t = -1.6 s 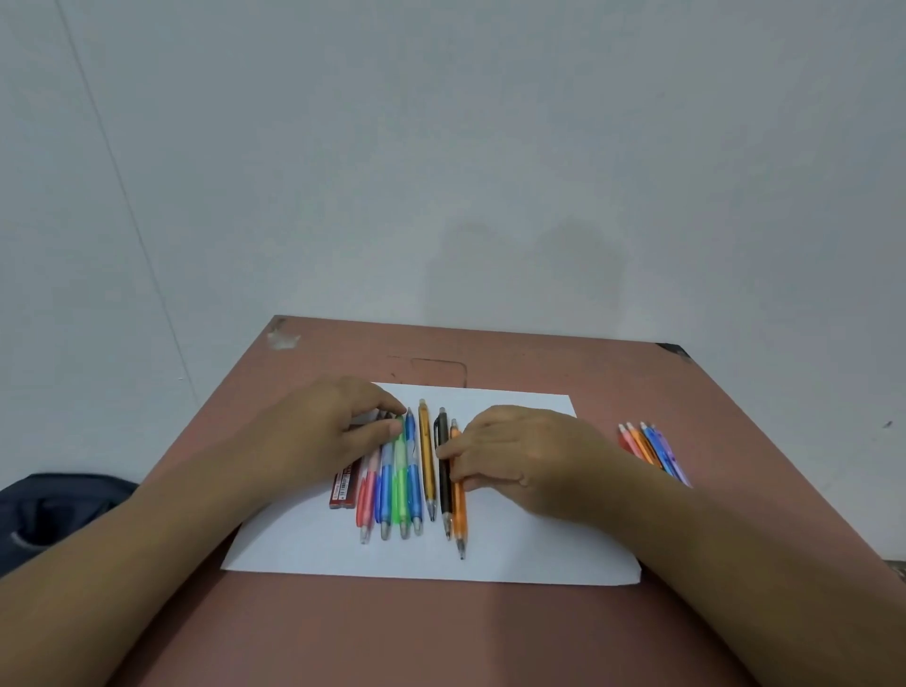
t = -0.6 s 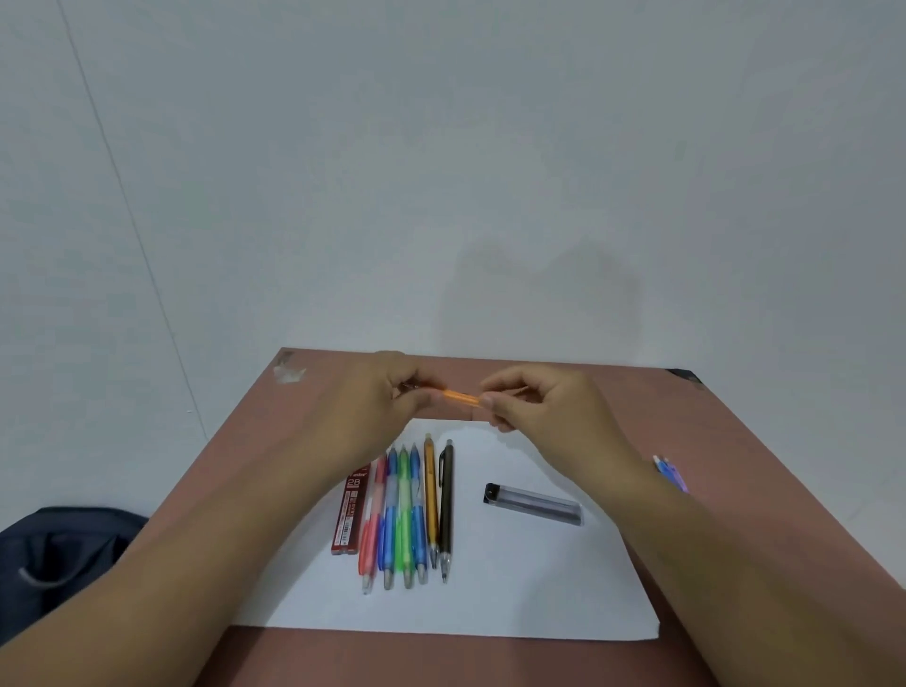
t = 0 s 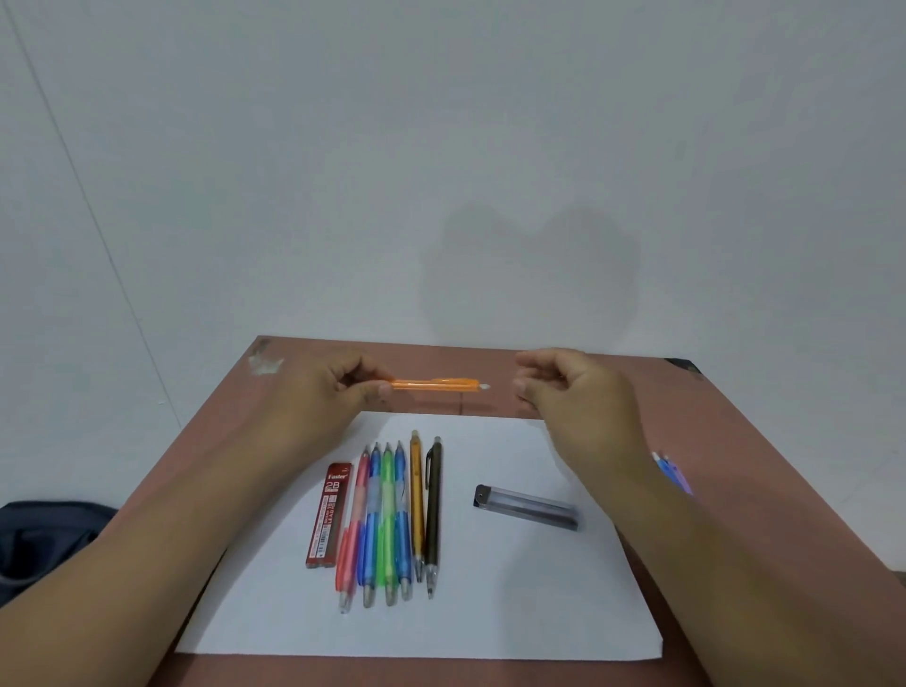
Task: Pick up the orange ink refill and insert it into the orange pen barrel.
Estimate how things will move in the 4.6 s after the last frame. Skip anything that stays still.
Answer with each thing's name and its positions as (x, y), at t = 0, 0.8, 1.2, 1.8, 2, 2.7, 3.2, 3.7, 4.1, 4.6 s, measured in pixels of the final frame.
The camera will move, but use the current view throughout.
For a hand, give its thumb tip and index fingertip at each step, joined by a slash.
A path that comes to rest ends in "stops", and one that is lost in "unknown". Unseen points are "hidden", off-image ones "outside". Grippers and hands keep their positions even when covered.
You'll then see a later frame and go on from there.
orange mechanical pencil: (402, 384) (395, 401) (396, 400) (405, 392) (396, 388) (418, 404) (423, 414) (479, 417) stops
clear lead refill case with black cap: (527, 507) (527, 507) (527, 507) (527, 507) (527, 507) (527, 507) (527, 507) (511, 464) (501, 437) (489, 435)
tiny white pencil eraser: (484, 385) (475, 412) (475, 412) (491, 399) (509, 409) (514, 446) hidden hidden hidden hidden
left hand: (390, 383)/(397, 385) (388, 391)/(389, 397) (390, 391)/(390, 398) (394, 388)/(398, 389) (386, 384)/(390, 388) (410, 395)/(411, 402) (418, 409)/(420, 401) (431, 410)/(437, 399) (459, 425)/(476, 407) (431, 398)/(466, 398)
right hand: (526, 386)/(516, 363) (510, 426)/(485, 387) (507, 426)/(484, 387) (505, 398)/(493, 405) (518, 406)/(514, 414) (525, 409)/(518, 416) (504, 439)/(508, 439) (501, 473)/(501, 454) (483, 448)/(487, 429) (475, 452)/(466, 419)

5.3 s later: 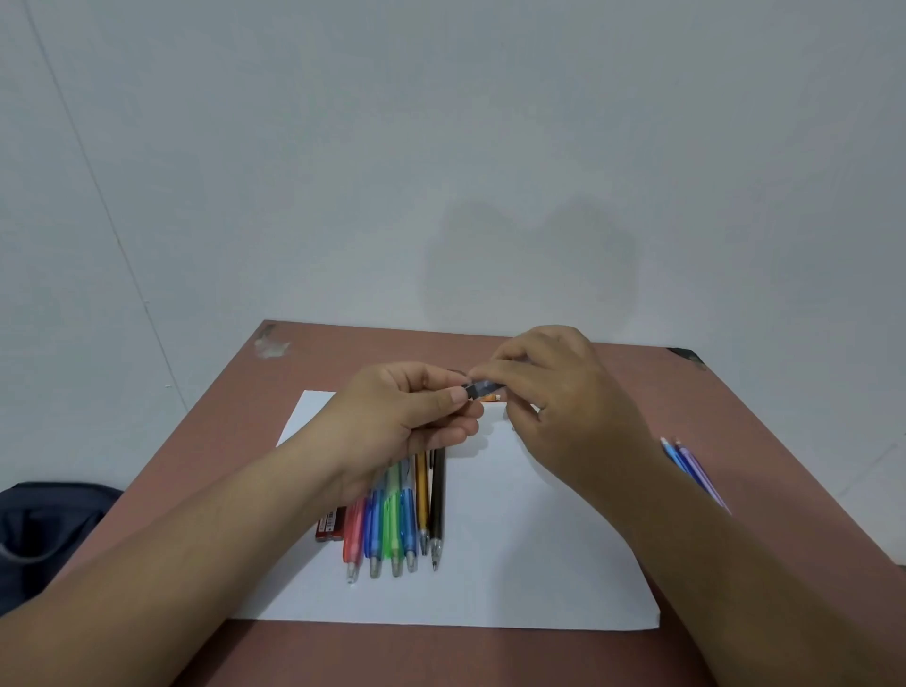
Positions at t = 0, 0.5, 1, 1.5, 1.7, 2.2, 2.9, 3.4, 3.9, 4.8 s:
clear lead refill case with black cap: (494, 385) (497, 377) (500, 366) (497, 372) (499, 370) (497, 367) (497, 368) (494, 375) (499, 373) (505, 376)
left hand: (459, 398)/(470, 395) (454, 393)/(465, 389) (453, 387)/(465, 383) (453, 384)/(463, 383) (458, 391)/(466, 385) (454, 398)/(464, 387) (451, 390)/(461, 388) (444, 376)/(460, 383) stops
right hand: (524, 387)/(479, 374) (518, 374)/(489, 350) (514, 374)/(485, 328) (502, 381)/(483, 348) (514, 378)/(487, 347) (520, 377)/(487, 337) (529, 374)/(488, 323) (540, 386)/(484, 323) (539, 389)/(480, 320) (531, 372)/(494, 311)

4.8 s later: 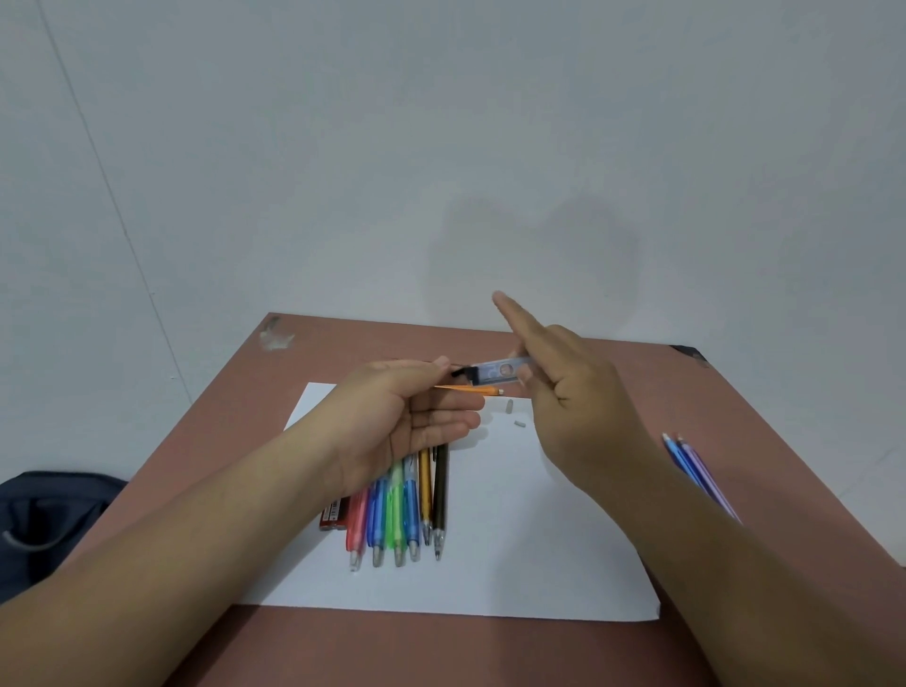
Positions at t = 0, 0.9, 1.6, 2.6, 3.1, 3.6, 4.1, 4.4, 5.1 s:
clear lead refill case with black cap: (508, 370) (512, 369) (503, 381) (506, 371) (504, 372) (504, 375) (506, 374) (511, 370) (533, 359)
left hand: (446, 363)/(466, 384) (446, 360)/(464, 384) (443, 357)/(463, 381) (443, 365)/(464, 383) (446, 364)/(468, 382) (443, 385)/(466, 385) (464, 394)/(465, 400) (457, 386)/(462, 394) (408, 356)/(420, 372)
right hand: (535, 365)/(499, 304) (535, 360)/(504, 294) (538, 372)/(487, 330) (535, 368)/(490, 325) (540, 375)/(489, 311) (545, 378)/(487, 331) (536, 369)/(490, 330) (534, 362)/(499, 323) (549, 360)/(528, 318)

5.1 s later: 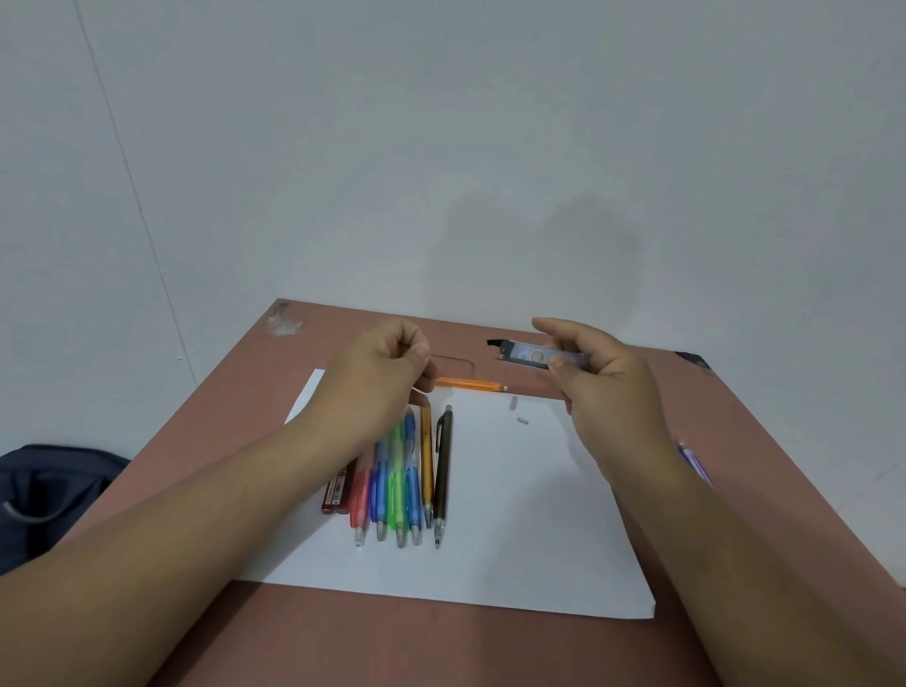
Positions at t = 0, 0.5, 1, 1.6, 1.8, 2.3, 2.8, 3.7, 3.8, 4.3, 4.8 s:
orange mechanical pencil: (444, 381) (444, 381) (444, 381) (444, 381) (444, 381) (444, 381) (444, 381) (448, 381) (446, 382) (440, 347) (460, 361)
clear lead refill case with black cap: (541, 357) (541, 348) (525, 360) (514, 380) (506, 399) (512, 460) stops
thin pencil lead refill: (450, 348) hidden hidden (460, 317) (457, 317) (465, 341) (474, 365) (523, 344) (527, 342) (557, 323) (548, 318)
left hand: (417, 347)/(428, 363) (402, 327)/(415, 342) (401, 322)/(414, 342) (398, 321)/(411, 339) (394, 320)/(407, 338) (411, 326)/(415, 343) (456, 349)/(451, 362) (437, 369)/(442, 362) (432, 365)/(437, 368) (414, 343)/(441, 344) (440, 363)/(464, 363)
right hand: (557, 358)/(538, 315) (547, 356)/(537, 327) (513, 363)/(539, 313) (509, 388)/(509, 315) (503, 407)/(481, 348) (497, 409)/(495, 415) (494, 372)/(491, 371) (534, 357)/(526, 360) (537, 354)/(529, 358) (561, 328)/(559, 327) (551, 331)/(550, 325)

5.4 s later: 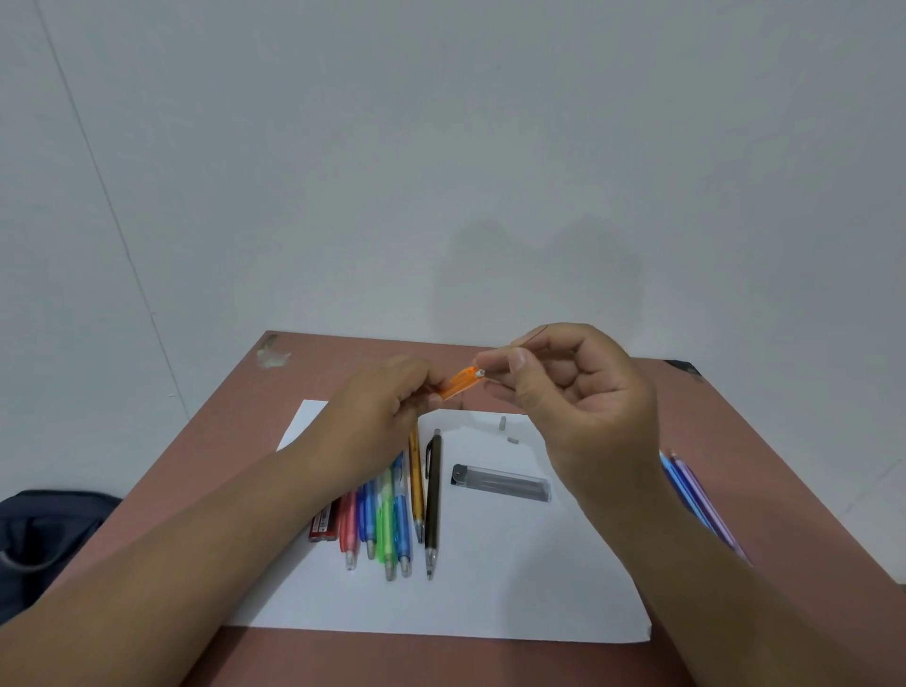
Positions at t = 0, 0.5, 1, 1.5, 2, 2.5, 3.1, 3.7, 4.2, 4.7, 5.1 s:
orange mechanical pencil: (444, 391) (446, 388) (443, 383) (434, 386) (432, 385) (444, 391) (433, 381) (419, 377) (421, 375) (478, 384) (587, 375)
small silver pencil cap: (503, 424) (503, 424) (503, 424) (503, 424) (503, 424) (503, 424) (503, 424) (502, 392) (502, 368) (580, 347) (650, 328)
tiny white pencil eraser: (512, 441) (512, 441) (512, 441) (503, 406) (493, 368) (505, 368) (498, 368) (493, 368) hidden hidden hidden
thin pencil lead refill: (515, 347) (494, 358) hidden hidden hidden hidden hidden hidden hidden hidden hidden
left hand: (433, 395)/(451, 395) (436, 394)/(455, 392) (438, 391)/(448, 387) (430, 390)/(441, 381) (424, 389)/(442, 379) (439, 397)/(446, 388) (409, 381)/(431, 371) (405, 377)/(423, 369) (411, 376)/(429, 367) (468, 402)/(478, 395) (459, 357)/(514, 420)
right hand: (517, 359)/(518, 353) (499, 372)/(495, 359) (529, 398)/(516, 403) (512, 399)/(509, 414) (508, 366)/(501, 362) (529, 363)/(520, 373) (507, 382)/(497, 377) (512, 388)/(500, 388) (517, 369)/(511, 360) (540, 338)/(498, 355) (648, 318)/(621, 353)

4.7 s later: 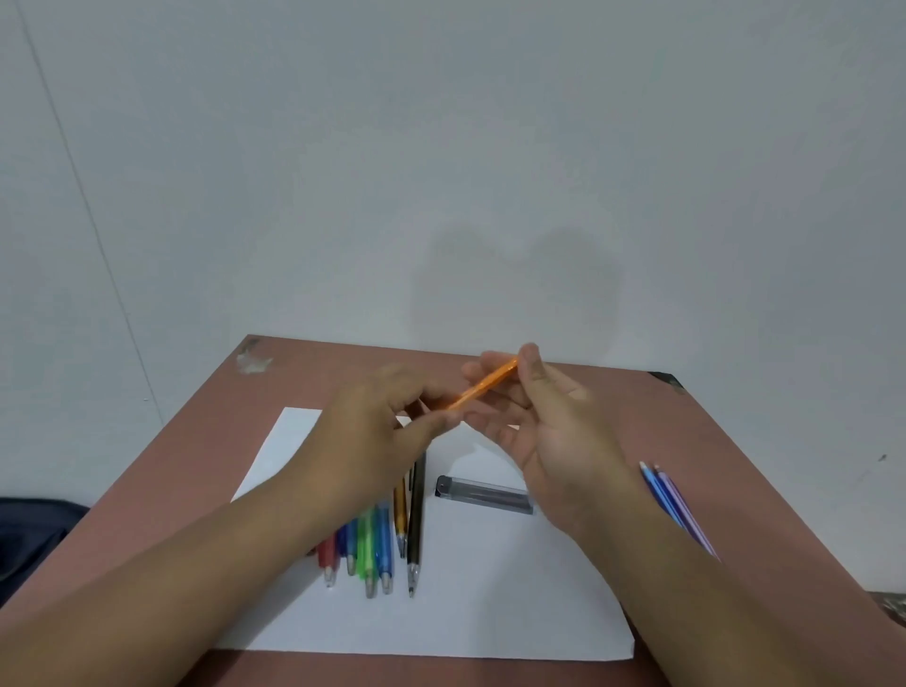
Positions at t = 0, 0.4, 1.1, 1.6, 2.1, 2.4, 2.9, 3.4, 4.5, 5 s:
orange mechanical pencil: (466, 397) (574, 388) (581, 392) (586, 393) (586, 394) (585, 392) (584, 392) (569, 398) (633, 438) (706, 520)
small silver pencil cap: (567, 359) (637, 342) (652, 353) (656, 357) (657, 358) (656, 356) (654, 355) (641, 361) (628, 365) hidden
left hand: (455, 413)/(465, 406) (447, 368)/(501, 432) (453, 385)/(513, 439) (453, 387)/(515, 439) (454, 386)/(514, 438) (456, 393)/(513, 439) (468, 429)/(506, 439) (487, 450)/(495, 448) (567, 491)/(577, 472) (700, 570)/(658, 533)
right hand: (528, 350)/(486, 366) (634, 332)/(608, 367) (648, 342)/(627, 380) (653, 347)/(631, 384) (651, 349)/(630, 384) (652, 346)/(630, 383) (649, 346)/(628, 383) (634, 353)/(617, 390) (630, 409)/(618, 394) (711, 496)/(699, 511)

